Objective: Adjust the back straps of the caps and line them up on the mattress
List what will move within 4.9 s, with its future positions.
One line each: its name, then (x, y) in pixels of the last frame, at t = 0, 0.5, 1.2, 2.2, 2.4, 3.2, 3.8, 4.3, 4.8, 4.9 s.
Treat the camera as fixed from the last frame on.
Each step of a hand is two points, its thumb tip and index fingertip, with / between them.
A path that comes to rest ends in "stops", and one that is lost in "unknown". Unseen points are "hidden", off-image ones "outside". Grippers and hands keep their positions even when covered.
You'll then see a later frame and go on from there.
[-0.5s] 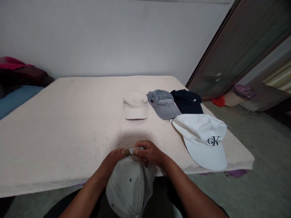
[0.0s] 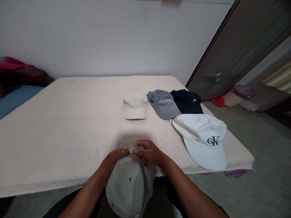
left hand: (128, 150)/(132, 154) (129, 150)/(133, 156) (130, 151)/(128, 157) (133, 151)/(140, 158) (132, 151)/(141, 157) (130, 152)/(137, 156) (130, 152)/(133, 158) (130, 152)/(134, 159) unknown
right hand: (133, 151)/(135, 154) (133, 152)/(136, 154) (133, 152)/(135, 153) (133, 151)/(129, 148) (135, 147)/(130, 145) (132, 151)/(129, 147) (132, 154)/(134, 154) stops

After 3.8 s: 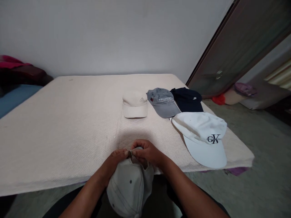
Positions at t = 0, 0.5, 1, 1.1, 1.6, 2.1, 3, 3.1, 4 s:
right hand: (132, 152)/(133, 152) (132, 154)/(133, 154) (131, 151)/(133, 154) (132, 149)/(133, 153) (132, 153)/(129, 148) (135, 150)/(139, 154) (134, 156)/(129, 150) stops

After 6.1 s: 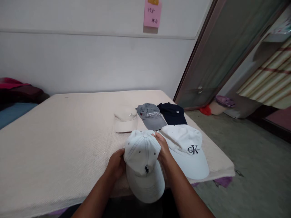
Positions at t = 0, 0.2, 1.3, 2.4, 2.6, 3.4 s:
white cap with dark polo player logo: (144, 165) (143, 163) (141, 163) (140, 171) stops
right hand: (151, 134)/(149, 135) (148, 136)/(147, 135) (160, 154)/(157, 150) (163, 159)/(165, 148) (162, 169)/(174, 134) outside/(204, 142)

